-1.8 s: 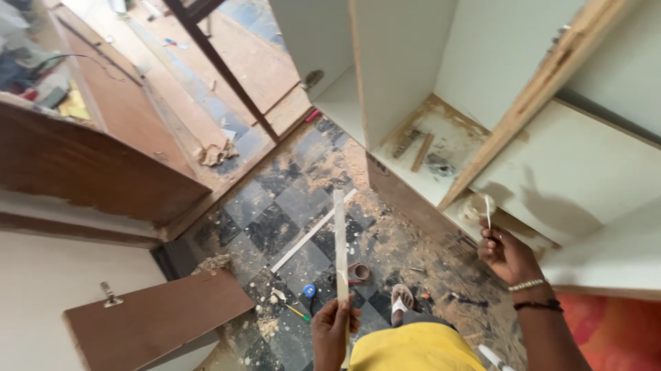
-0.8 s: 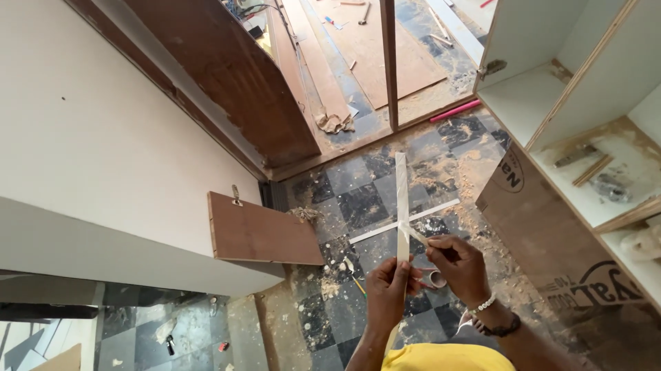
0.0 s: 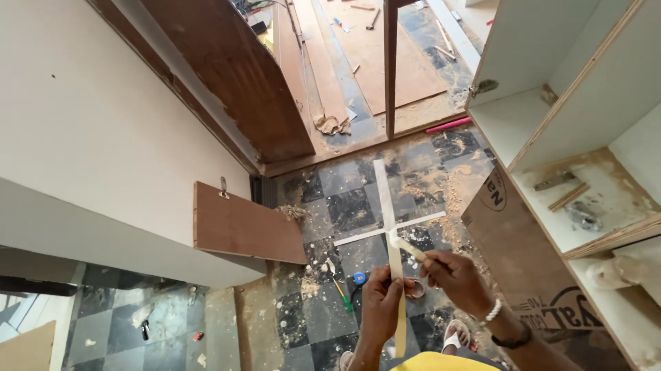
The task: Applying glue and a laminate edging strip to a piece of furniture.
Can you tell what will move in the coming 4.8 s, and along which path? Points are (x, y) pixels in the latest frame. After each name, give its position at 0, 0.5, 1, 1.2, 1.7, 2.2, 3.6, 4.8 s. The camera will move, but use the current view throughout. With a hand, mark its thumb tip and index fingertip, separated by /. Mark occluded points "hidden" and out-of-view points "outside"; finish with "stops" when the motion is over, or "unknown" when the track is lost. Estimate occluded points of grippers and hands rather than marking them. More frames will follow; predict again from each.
cream laminate edging strip: (396, 258) (409, 258) (403, 260) (403, 254) (402, 264) (408, 257) (401, 265) (418, 248)
small flat glue spreader stick: (414, 251) (426, 256) (432, 242) (427, 228) (419, 261) (426, 275) (420, 275) (450, 249)
left hand: (399, 279)/(406, 271) (411, 279)/(412, 269) (403, 279)/(402, 269) (403, 280)/(403, 270) (400, 280)/(402, 267) (405, 280)/(405, 265) (404, 289)/(413, 290) (419, 294)/(421, 287)
right hand: (427, 263)/(419, 259) (438, 264)/(434, 268) (452, 251)/(439, 244) (440, 237)/(433, 224) (428, 275)/(424, 261) (417, 285)/(411, 280) (436, 281)/(425, 280) (461, 262)/(452, 259)

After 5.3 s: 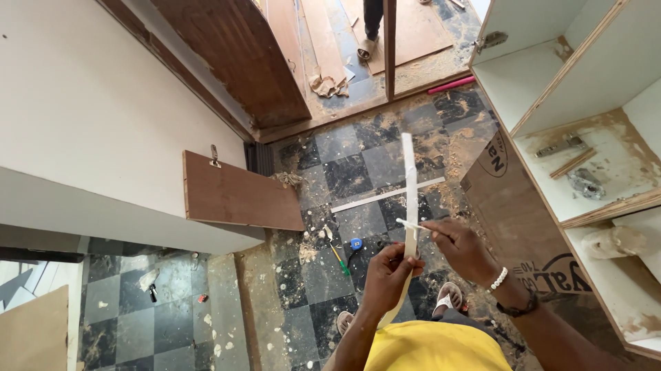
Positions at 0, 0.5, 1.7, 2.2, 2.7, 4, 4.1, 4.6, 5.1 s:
cream laminate edging strip: (411, 227) (413, 215) (414, 243) (427, 228) (433, 247) (350, 283) (352, 276) (355, 279) (357, 266)
small flat glue spreader stick: (416, 227) (430, 247) (428, 229) (466, 243) (445, 239) (367, 297) (369, 305) (359, 280) (381, 262)
left hand: (412, 258)/(416, 251) (408, 262)/(414, 245) (412, 270)/(419, 268) (420, 266)/(427, 265) (433, 270)/(439, 270) (347, 323)/(353, 292) (349, 318)/(354, 294) (355, 312)/(359, 294) (352, 304)/(355, 284)
right hand: (435, 235)/(423, 224) (437, 261)/(427, 260) (440, 236)/(422, 238) (478, 256)/(464, 245) (460, 248)/(449, 240) (373, 313)/(372, 297) (382, 320)/(380, 304) (375, 293)/(367, 278) (395, 272)/(389, 261)

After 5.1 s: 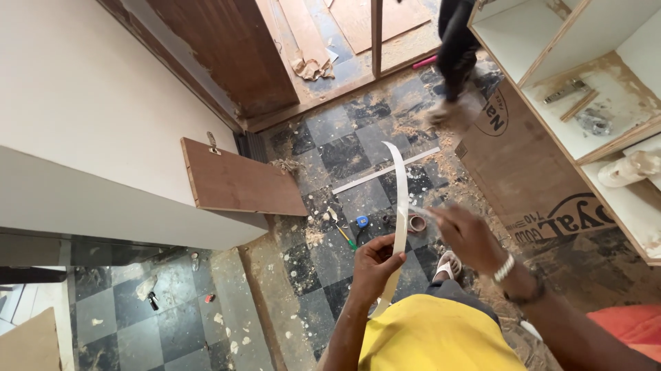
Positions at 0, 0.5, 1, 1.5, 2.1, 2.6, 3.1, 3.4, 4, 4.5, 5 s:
cream laminate edging strip: (402, 218) (401, 219) (410, 213) (416, 224) (413, 238) (411, 250) (473, 271) (455, 272) (420, 287) (416, 292) (409, 300)
small flat glue spreader stick: (423, 212) (417, 224) (418, 211) (436, 217) (434, 247) (420, 242) (467, 253) (457, 250) (435, 268) (435, 281) (428, 284)
left hand: (404, 255)/(402, 236) (402, 251)/(401, 218) (412, 243)/(411, 225) (413, 247)/(413, 227) (413, 265)/(412, 234) (423, 275)/(412, 254) (480, 283)/(468, 263) (462, 289)/(452, 267) (430, 310)/(419, 286) (424, 322)/(414, 295) (414, 325)/(404, 299)
right hand: (440, 219)/(430, 211) (425, 235)/(418, 215) (439, 222)/(424, 209) (454, 229)/(444, 213) (441, 255)/(434, 239) (436, 236)/(424, 230) (473, 249)/(462, 250) (467, 254)/(455, 255) (446, 274)/(440, 281) (451, 292)/(443, 295) (445, 294)/(439, 301)

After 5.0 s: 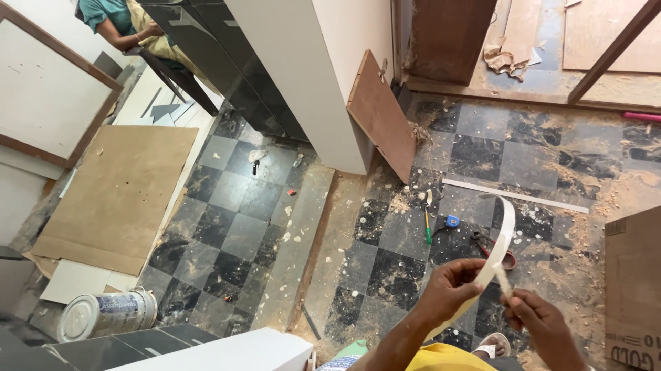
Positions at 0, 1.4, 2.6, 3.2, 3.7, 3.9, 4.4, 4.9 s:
cream laminate edging strip: (491, 269) (496, 274) (530, 287) (526, 319) (526, 315) (520, 314) (412, 312) outside
small flat glue spreader stick: (504, 283) (501, 277) (524, 284) (554, 332) (563, 317) (544, 301) (494, 291) (499, 283)
left hand: (481, 288)/(485, 266) (486, 301)/(497, 269) (538, 323)/(535, 296) (532, 336)/(527, 315) (519, 328)/(525, 304) (512, 326)/(514, 301) (417, 319)/(416, 309) outside
right hand: (517, 302)/(503, 304) (512, 294)/(501, 294) (539, 290)/(525, 294) (578, 348)/(571, 359) (580, 343)/(567, 352) (559, 319)/(543, 320) (511, 305)/(502, 313) (525, 288)/(519, 298)

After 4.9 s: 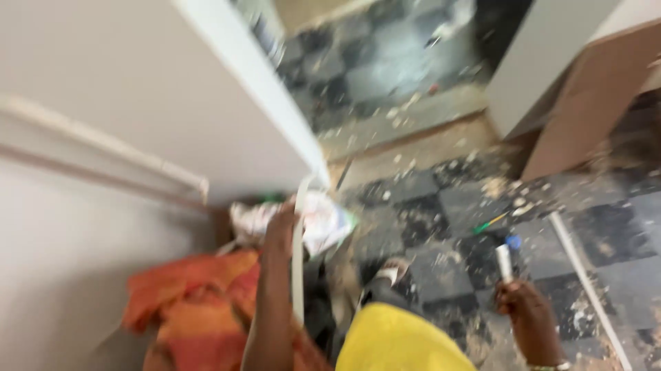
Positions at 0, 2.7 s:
cream laminate edging strip: (299, 237) (512, 291)
small flat glue spreader stick: (505, 266) outside
left hand: (303, 203)/(307, 194) (518, 298)/(526, 287)
right hand: (518, 286)/(502, 288) outside

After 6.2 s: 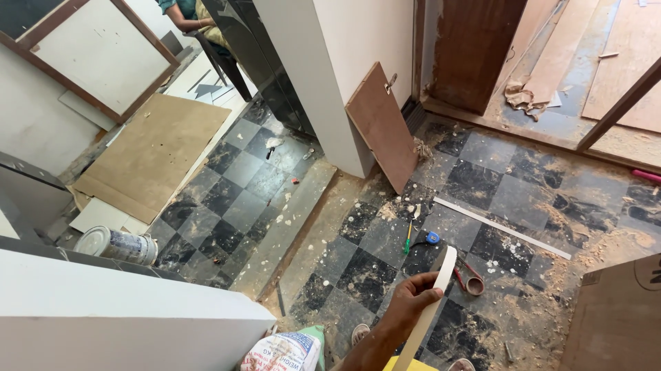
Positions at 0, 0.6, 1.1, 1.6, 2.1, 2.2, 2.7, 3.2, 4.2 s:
cream laminate edging strip: (439, 289) (441, 289) (429, 272) (422, 272) (410, 257) (409, 260) (398, 261) (391, 261) (398, 261)
small flat glue spreader stick: hidden (487, 285) (454, 250) (441, 232) (435, 228) (433, 226) (418, 251) (410, 241) (423, 221)
left hand: (439, 292)/(441, 277) (442, 299)/(444, 283) (428, 294)/(429, 273) (415, 302)/(416, 285) (408, 271)/(411, 260) (408, 275)/(409, 262) (398, 282)/(399, 269) (392, 277)/(394, 269) (397, 282)/(399, 271)

